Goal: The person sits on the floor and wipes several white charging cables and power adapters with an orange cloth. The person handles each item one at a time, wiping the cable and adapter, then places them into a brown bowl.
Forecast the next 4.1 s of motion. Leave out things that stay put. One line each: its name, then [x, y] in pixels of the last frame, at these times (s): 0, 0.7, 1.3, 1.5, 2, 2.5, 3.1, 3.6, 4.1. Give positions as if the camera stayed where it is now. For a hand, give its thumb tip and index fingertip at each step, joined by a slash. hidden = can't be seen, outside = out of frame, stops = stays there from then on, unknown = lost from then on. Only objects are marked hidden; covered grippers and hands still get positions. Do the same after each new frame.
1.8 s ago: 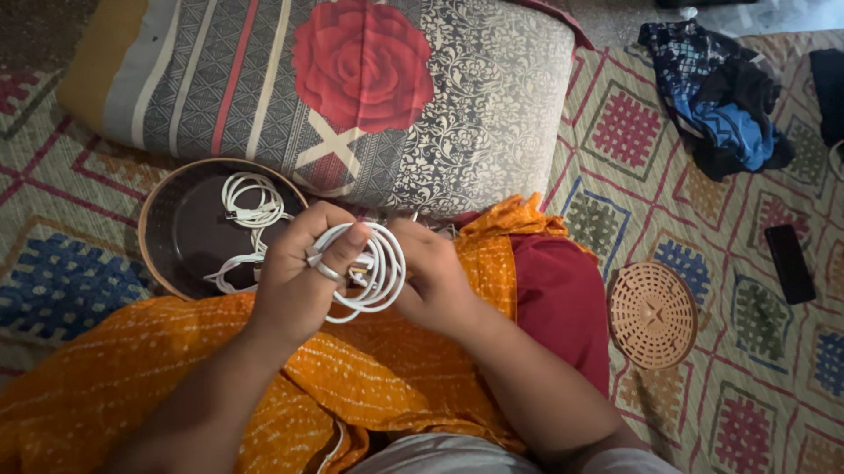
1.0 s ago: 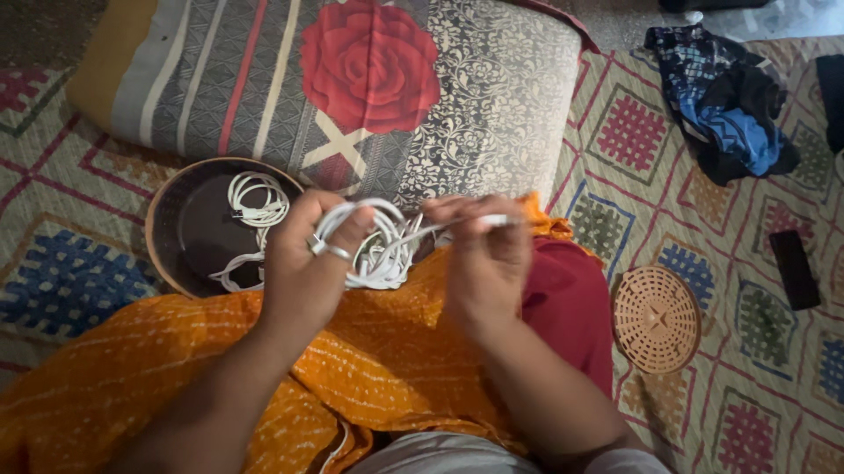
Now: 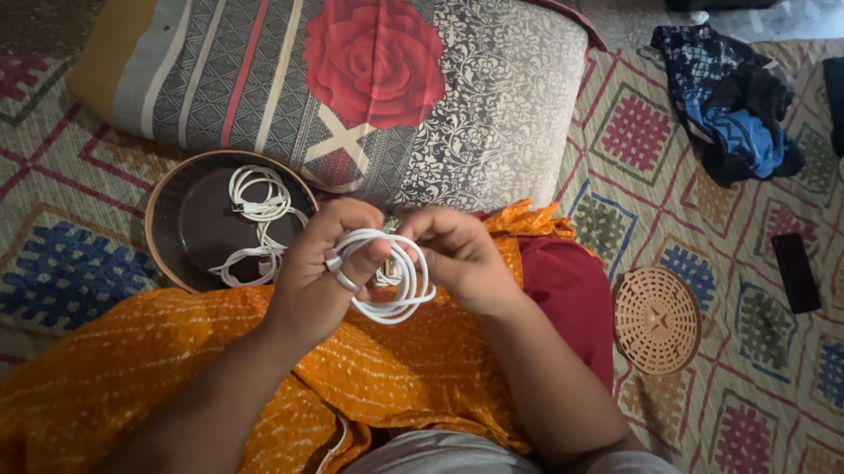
white charging cable: [385, 274] [401, 261] [411, 268] [413, 280] [245, 211] [200, 208] [214, 210] stops
white USB cable with blue-tipped plug: [388, 270] [388, 270] [388, 270] [388, 270] [388, 270] [388, 270] [388, 270] [388, 270] [413, 268]
left hand: [379, 249]/[380, 237] [379, 240]/[378, 231] [408, 247]/[392, 248] [406, 253]/[406, 254] [188, 192]/[205, 199] [187, 211]/[196, 197] [198, 211]/[147, 187] [311, 221]/[303, 192] [401, 231]/[388, 232]
right hand: [407, 253]/[404, 240] [404, 288]/[416, 220] [424, 305]/[447, 267] [406, 315]/[426, 261] [513, 217]/[495, 153] [511, 218]/[479, 167] [477, 236]/[438, 182] [501, 175]/[521, 149] [466, 185]/[480, 170]

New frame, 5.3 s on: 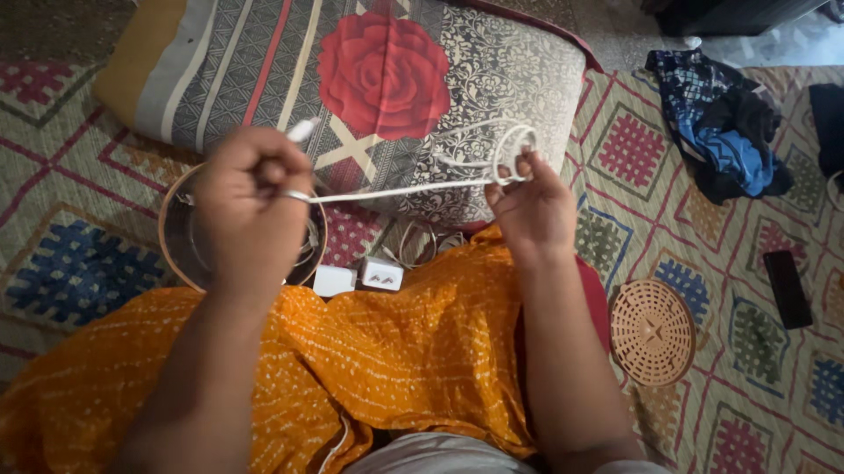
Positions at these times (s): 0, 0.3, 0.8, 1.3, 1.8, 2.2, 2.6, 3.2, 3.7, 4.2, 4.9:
white USB cable with blue-tipped plug: [429, 187] [424, 197] [427, 228] [448, 172] [467, 239] [380, 226] [308, 209] [321, 197] [364, 211] [363, 215] [378, 212]
small orange cloth: [491, 236] [491, 236] [491, 236] [491, 236] [491, 236] [491, 236] [491, 236] [525, 186] [457, 186] [469, 187] [554, 160]
left hand: [311, 168]/[303, 166] [287, 158]/[274, 160] [442, 268]/[445, 241] [360, 183]/[368, 199] [428, 219]/[359, 141] [352, 172]/[376, 189] [22, 125]/[75, 109] [201, 129]/[222, 102] [413, 225]/[415, 197] [432, 255]/[439, 229] [425, 227]/[441, 202]
right hand: [537, 156]/[529, 159] [606, 152]/[600, 147] [425, 235]/[417, 203] [619, 170]/[617, 160] [445, 212]/[448, 231] [373, 268]/[386, 267] [441, 234]/[444, 228] [526, 183]/[530, 187] [447, 206]/[449, 159] [454, 199]/[441, 190] [551, 150]/[543, 137]

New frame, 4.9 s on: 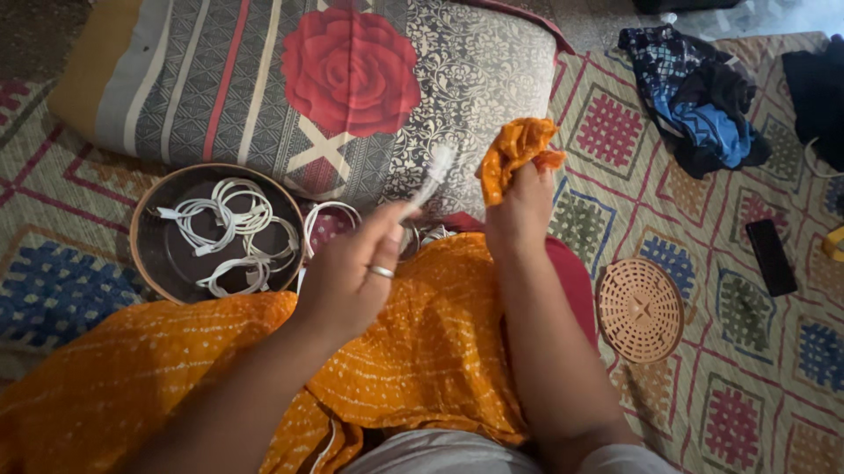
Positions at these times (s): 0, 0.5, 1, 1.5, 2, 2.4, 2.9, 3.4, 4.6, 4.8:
white USB cable with blue-tipped plug: [332, 221] [331, 210] [359, 232] [296, 170] [308, 166] [374, 316] [299, 208] [212, 138] [373, 305] [366, 310]
small orange cloth: [517, 153] [418, 194] [399, 228] [428, 210] [539, 159] [404, 239] [453, 191] [540, 138] [413, 214] [410, 216]
left hand: [396, 229]/[411, 201] [392, 246]/[390, 221] [361, 196]/[371, 196] [41, 127]/[61, 131] unknown
right hand: [519, 140]/[511, 128] [416, 201]/[397, 198] [389, 218]/[378, 229] [419, 197]/[408, 200] [530, 139]/[528, 141] [397, 246]/[402, 216] [454, 195]/[449, 182] [545, 159]/[550, 114] [430, 224]/[412, 191] [423, 231]/[413, 213]

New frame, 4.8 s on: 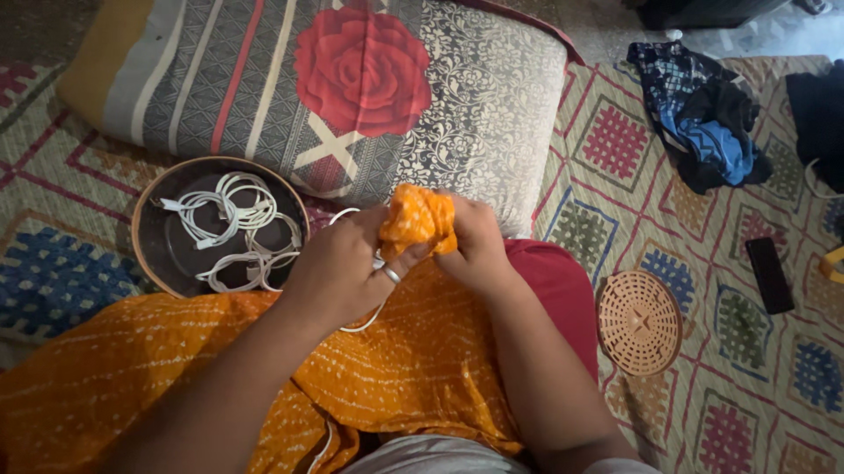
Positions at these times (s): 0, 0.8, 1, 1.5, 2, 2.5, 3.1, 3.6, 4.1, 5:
white USB cable with blue-tipped plug: [369, 313] [321, 257] [335, 258] [302, 264] [302, 268] [353, 271] [352, 265] [397, 232] [330, 213] [397, 209]
small orange cloth: [418, 221] [430, 219] [457, 203] [430, 219] [458, 191] [381, 258] stops
left hand: [423, 250]/[405, 219] [435, 267]/[433, 236] [450, 278]/[442, 245] [423, 257]/[420, 246] [424, 248]/[398, 266] [297, 183]/[338, 179] [239, 154]/[256, 176] [372, 261]/[367, 268] [254, 141]/[280, 128] [370, 267]/[355, 265]
right hand: [429, 237]/[420, 218] [402, 239]/[397, 210] [415, 234]/[414, 203] [405, 232]/[397, 208] [433, 211]/[413, 200] [419, 224]/[418, 158] [382, 237]/[379, 242] [474, 166]/[481, 193] [370, 246]/[374, 255] [417, 207]/[461, 214]

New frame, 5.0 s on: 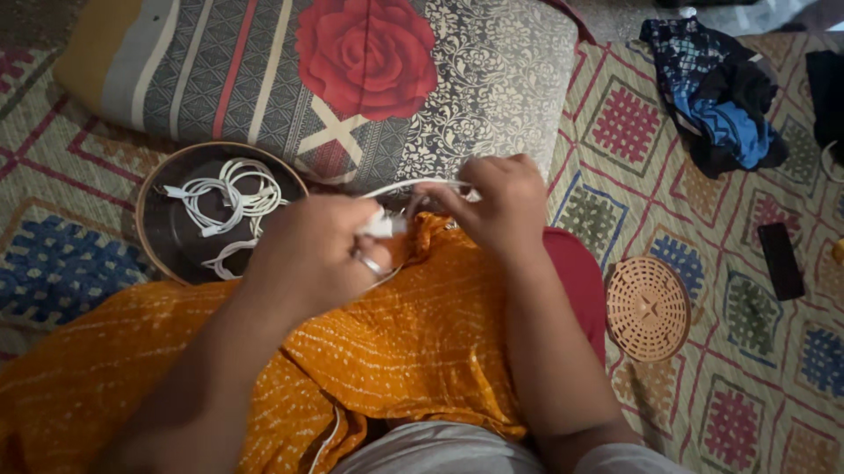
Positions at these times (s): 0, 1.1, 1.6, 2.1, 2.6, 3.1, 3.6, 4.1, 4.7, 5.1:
white USB cable with blue-tipped plug: [402, 191] [349, 192] [355, 192] [296, 143] [367, 219] [287, 166] [286, 177] [382, 231] [378, 246] [333, 204]
left hand: [375, 250]/[359, 248] [341, 178]/[353, 201] [390, 262]/[378, 213] [245, 178]/[280, 162] [398, 305]/[392, 264] [290, 185]/[328, 171] [154, 159]/[225, 242] [426, 282]/[384, 260] [406, 309]/[383, 285] [379, 252]/[347, 256]
right hand: [423, 189]/[469, 196] [385, 205]/[398, 202] [390, 223]/[423, 233] [366, 234]/[375, 239] [385, 207]/[436, 210] [396, 233]/[410, 235] [371, 212]/[383, 213] [425, 195]/[426, 187] [377, 281]/[383, 216] [393, 242]/[407, 204]

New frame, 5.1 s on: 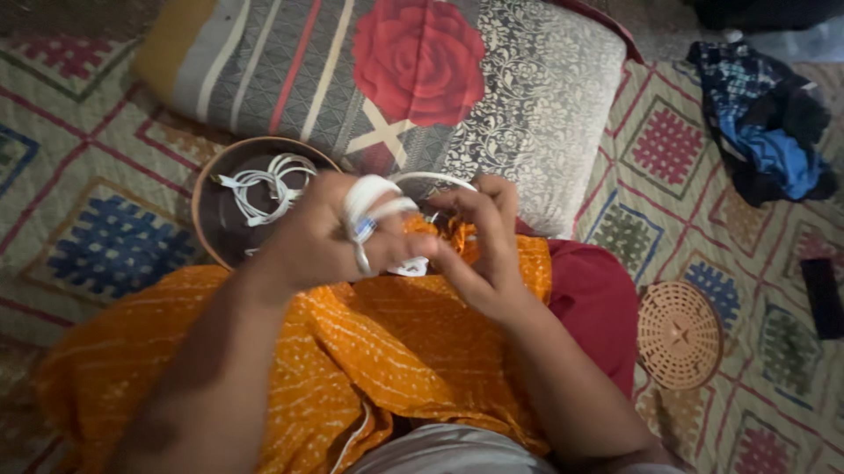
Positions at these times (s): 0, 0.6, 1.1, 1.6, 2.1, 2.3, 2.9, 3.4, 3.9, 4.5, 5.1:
white USB cable with blue-tipped plug: [380, 204] [412, 201] [386, 199] [401, 230] [427, 250] [410, 228] [406, 217] [397, 209] [424, 237] [414, 226] [438, 237]
left hand: [426, 254]/[392, 255] [452, 212]/[434, 224] [401, 163]/[386, 186] [434, 224]/[405, 218] [463, 241]/[438, 234] [437, 204]/[415, 217] [425, 184]/[409, 211] [417, 171]/[395, 196] [444, 204]/[428, 221] [421, 188]/[420, 206] [467, 222]/[444, 226]
right hand: [431, 245]/[448, 210] [429, 232]/[440, 208] [458, 221]/[458, 196] [495, 205]/[504, 194] [452, 205]/[433, 197] [443, 227]/[425, 220] [419, 238]/[426, 215] [535, 172]/[540, 157] [448, 229]/[440, 216] [422, 236]/[429, 204] [534, 179]/[552, 150]

